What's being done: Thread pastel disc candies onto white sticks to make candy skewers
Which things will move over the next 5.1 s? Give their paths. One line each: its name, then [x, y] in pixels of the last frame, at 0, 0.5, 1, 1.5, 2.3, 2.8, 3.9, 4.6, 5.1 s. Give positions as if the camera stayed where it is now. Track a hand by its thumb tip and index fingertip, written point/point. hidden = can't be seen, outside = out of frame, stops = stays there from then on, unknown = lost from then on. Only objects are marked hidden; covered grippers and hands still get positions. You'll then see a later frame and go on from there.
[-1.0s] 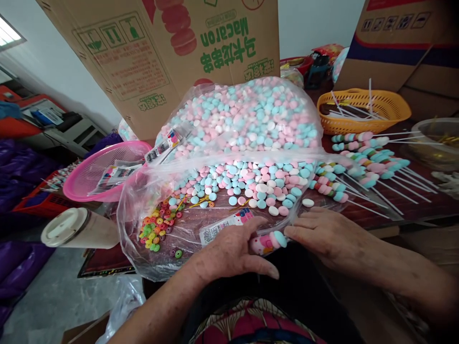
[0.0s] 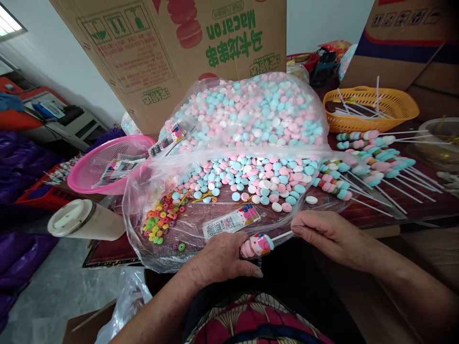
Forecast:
pastel candy skewer: [254, 247] [259, 247] [247, 264] [257, 242] [237, 258] [215, 285] [208, 242] [223, 248] [222, 265]
clear printed candy wrapper: [255, 247] [259, 247] [249, 261] [257, 242] [236, 261] [215, 285] [207, 249] [222, 253] [221, 268]
gold twist tie: hidden hidden hidden hidden hidden hidden [232, 207] [227, 225] [231, 237]
left hand: [266, 275]/[252, 256] [276, 263]/[262, 243] [262, 240]/[257, 252] [254, 231]/[252, 245] [252, 229]/[252, 248] [257, 265]/[253, 282] [213, 221]/[213, 222] [224, 227]/[227, 236] [230, 236]/[231, 226]
right hand: [294, 226]/[301, 240] [271, 234]/[278, 248] [270, 232]/[278, 246] [258, 245]/[264, 250] [278, 229]/[268, 214] [258, 259]/[244, 250] [237, 213]/[225, 214] [232, 226]/[233, 197] [230, 237]/[237, 247]

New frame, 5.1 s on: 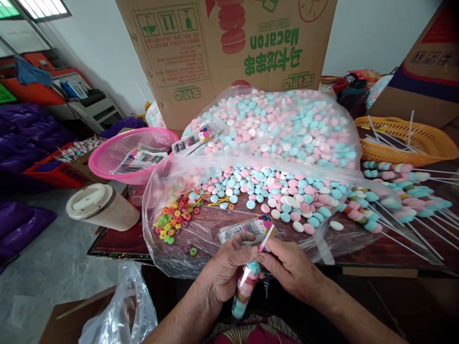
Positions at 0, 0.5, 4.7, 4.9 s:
pastel candy skewer: [248, 281] [287, 219] hidden hidden
clear printed candy wrapper: [247, 285] [280, 221] hidden hidden
gold twist tie: [258, 251] [304, 216] hidden hidden
left hand: [262, 251]/[255, 239] [250, 229]/[253, 230] unknown
right hand: [258, 251]/[264, 264] [301, 228]/[294, 231] [267, 226]/[262, 228] [267, 226]/[263, 231]

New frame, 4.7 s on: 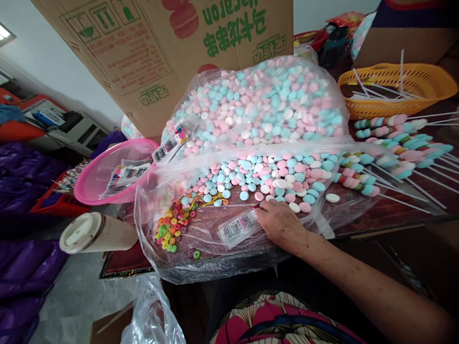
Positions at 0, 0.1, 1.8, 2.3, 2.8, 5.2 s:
clear printed candy wrapper: [240, 226] [241, 226] [269, 207] [289, 202] [308, 180] [270, 176]
right hand: [263, 216]/[259, 218] [263, 216]/[260, 220] [274, 202]/[283, 213] [299, 200]/[311, 210] [327, 169]/[314, 166] [408, 149]/[362, 147]

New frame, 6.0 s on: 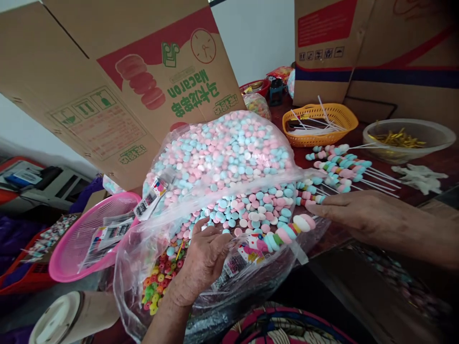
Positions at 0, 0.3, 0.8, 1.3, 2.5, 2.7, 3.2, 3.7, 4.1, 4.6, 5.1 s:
pastel candy skewer: [284, 198] [289, 195] [281, 208] [290, 217] [281, 249] [285, 255] [278, 260] [263, 252] [262, 257] [253, 254] [250, 263]
clear printed candy wrapper: [245, 252] [244, 228] [247, 232] [255, 237] [261, 258] [268, 267] [265, 263] [251, 255] [250, 262] [251, 254] [250, 263]
left hand: [228, 244]/[235, 241] [226, 244]/[234, 244] [228, 248]/[237, 248] [234, 248]/[247, 248] [276, 275]/[270, 249] [288, 291]/[280, 264] [286, 293]/[283, 264] [254, 274]/[251, 245] [261, 295]/[265, 273] [265, 267]/[257, 254] [251, 278]/[259, 267]

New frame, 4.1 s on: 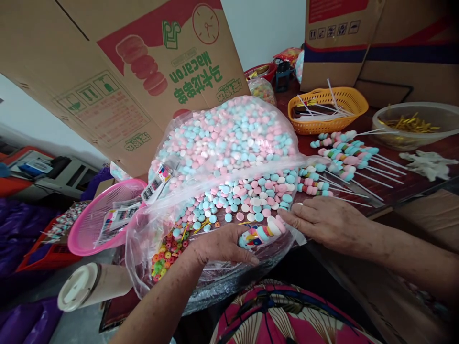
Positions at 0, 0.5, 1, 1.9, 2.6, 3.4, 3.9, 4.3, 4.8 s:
pastel candy skewer: [261, 234] [253, 232] [249, 239] [205, 300] [170, 289] [169, 300] [193, 273] [201, 266] [211, 279]
clear printed candy wrapper: [250, 239] [251, 233] [249, 239] [204, 304] [170, 291] [170, 304] [193, 277] [201, 269] [211, 282]
gold twist tie: hidden hidden hidden hidden [183, 241] [184, 248] [196, 245] [201, 239] [202, 247]
left hand: [259, 266]/[263, 249] [263, 244]/[257, 233] [250, 250]/[257, 243] [226, 269]/[223, 280] [175, 281]/[182, 280] [167, 275]/[170, 278] [186, 252]/[191, 256] [206, 239]/[208, 242] [208, 245]/[214, 261]
right hand: [304, 218]/[282, 214] [292, 226]/[280, 230] [270, 227]/[272, 234] [214, 264]/[205, 263] [187, 245]/[193, 253] [192, 250]/[192, 254] [201, 252]/[205, 256] [208, 238]/[211, 246] [217, 247]/[199, 240]

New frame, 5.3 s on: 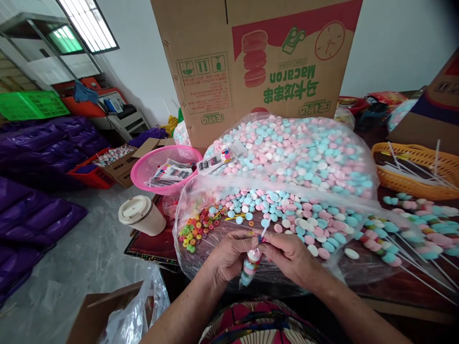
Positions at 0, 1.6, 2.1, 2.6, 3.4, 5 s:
pastel candy skewer: [251, 265] [262, 229] hidden hidden hidden hidden
clear printed candy wrapper: [250, 268] [264, 226] hidden hidden hidden hidden
clear printed candy wrapper: [264, 252] [264, 252] [264, 252] [263, 248] [277, 244] [291, 250]
left hand: [263, 240]/[261, 245] [261, 235]/[268, 243] [286, 254]/[279, 256] [281, 238]/[280, 243] [309, 253]/[305, 247] [311, 243]/[305, 245]
right hand: [260, 245]/[250, 246] [259, 249]/[257, 254] unknown

